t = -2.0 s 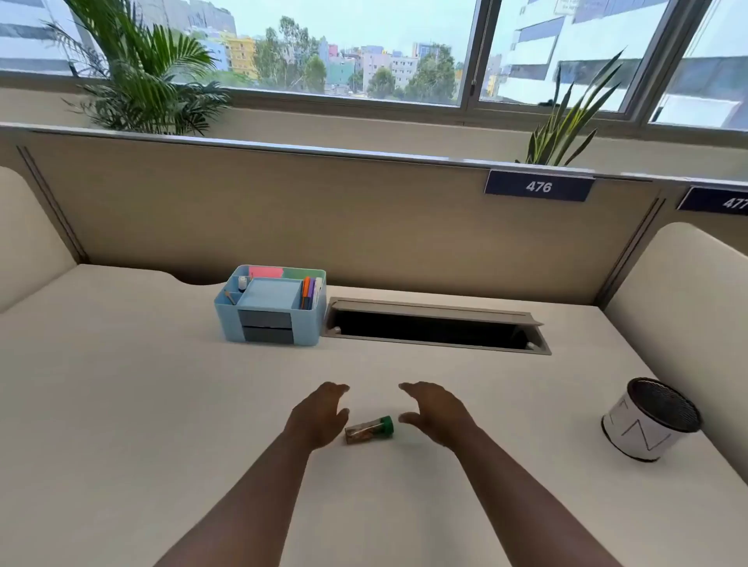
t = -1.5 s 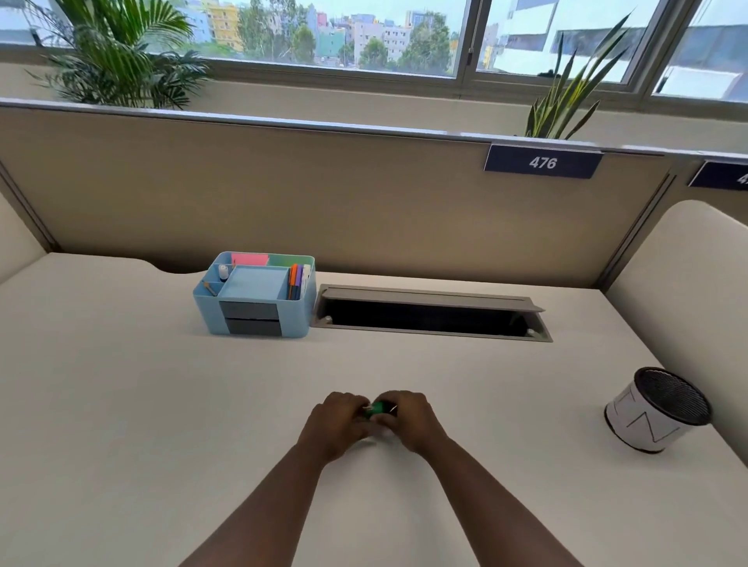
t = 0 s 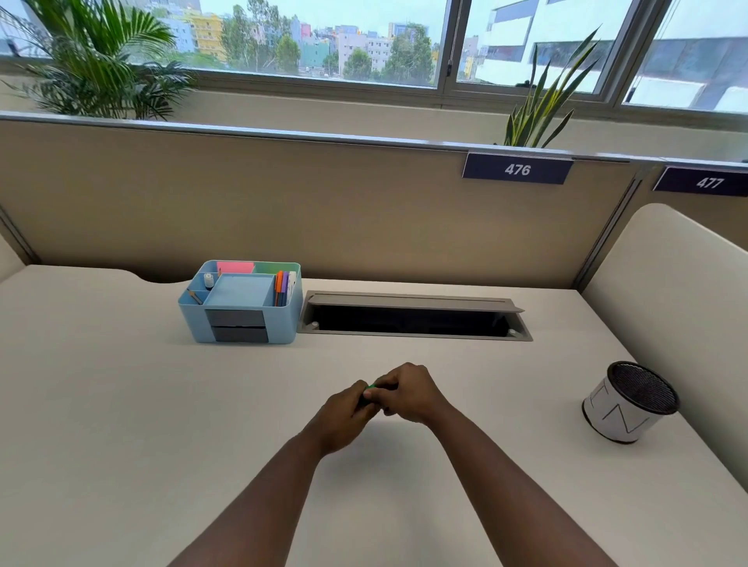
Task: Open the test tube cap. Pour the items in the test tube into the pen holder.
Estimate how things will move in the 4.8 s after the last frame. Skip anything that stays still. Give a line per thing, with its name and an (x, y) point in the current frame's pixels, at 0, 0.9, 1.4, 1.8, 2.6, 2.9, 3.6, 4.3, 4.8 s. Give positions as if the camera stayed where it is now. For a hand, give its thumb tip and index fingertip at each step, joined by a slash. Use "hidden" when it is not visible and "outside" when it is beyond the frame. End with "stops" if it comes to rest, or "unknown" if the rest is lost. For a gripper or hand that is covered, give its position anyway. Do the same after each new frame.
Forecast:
clear test tube: (363, 397) (366, 380) (355, 381) (373, 380) (576, 356) (655, 362) (677, 389) (605, 339) (439, 323)
green test tube cap: (372, 388) (377, 372) (403, 410) (408, 429) stops
small brown test tube contents: hidden hidden hidden (373, 391) (583, 365) (664, 373) hidden hidden hidden
left hand: (377, 401)/(371, 409) (383, 390)/(373, 383) (368, 389)/(362, 373) (385, 380)/(372, 364) (535, 387)/(529, 356) (579, 409)/(606, 370) (600, 427)/(640, 396) (586, 355)/(561, 330) (444, 323)/(438, 316)
right hand: (367, 389)/(370, 394) (374, 363)/(372, 377) (396, 423)/(399, 403) (406, 429)/(415, 394) (574, 381)/(571, 369) (653, 386)/(658, 378) (680, 395)/(682, 374) (612, 353)/(614, 353) (460, 362)/(452, 356)

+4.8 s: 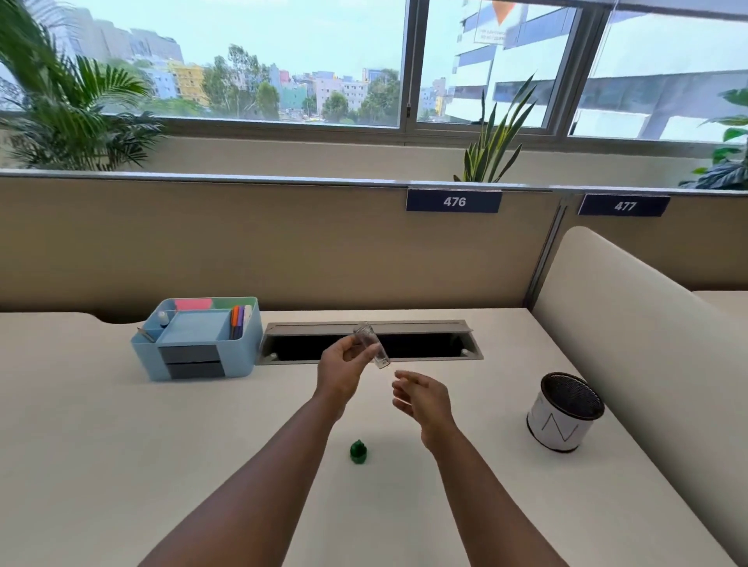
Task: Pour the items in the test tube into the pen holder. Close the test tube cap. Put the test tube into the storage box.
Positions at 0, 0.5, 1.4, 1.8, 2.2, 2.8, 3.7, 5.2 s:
clear test tube: (373, 346) (318, 357) (331, 375) (325, 363) (329, 370) (325, 375) (322, 368) (264, 346)
green test tube cap: (359, 451) (354, 450) (338, 344) (332, 349) (340, 364) (335, 369) (335, 359) (283, 336)
left hand: (379, 346)/(376, 340) (322, 355)/(316, 345) (336, 377)/(337, 367) (327, 369)/(334, 360) (334, 378)/(337, 368) (327, 384)/(334, 374) (328, 371)/(336, 375) (133, 376)/(127, 347)
right hand: (400, 383)/(394, 377) (356, 457)/(342, 434) (347, 340)/(340, 330) (338, 350)/(333, 338) (341, 361)/(340, 355) (333, 370)/(334, 363) (340, 352)/(338, 331) (275, 340)/(284, 330)

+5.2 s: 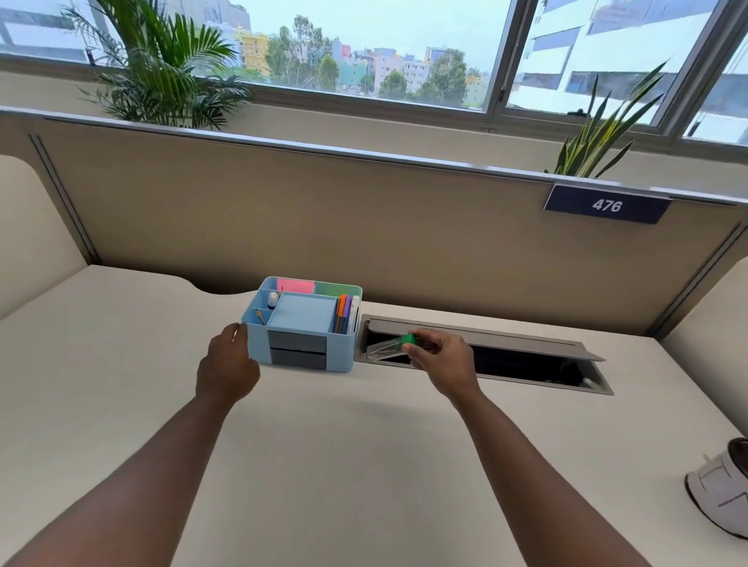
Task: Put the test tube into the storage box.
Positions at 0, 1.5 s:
clear test tube: (385, 348) (256, 318)
green test tube cap: (409, 341) (250, 312)
right hand: (403, 346)/(409, 334) (285, 310)/(281, 300)

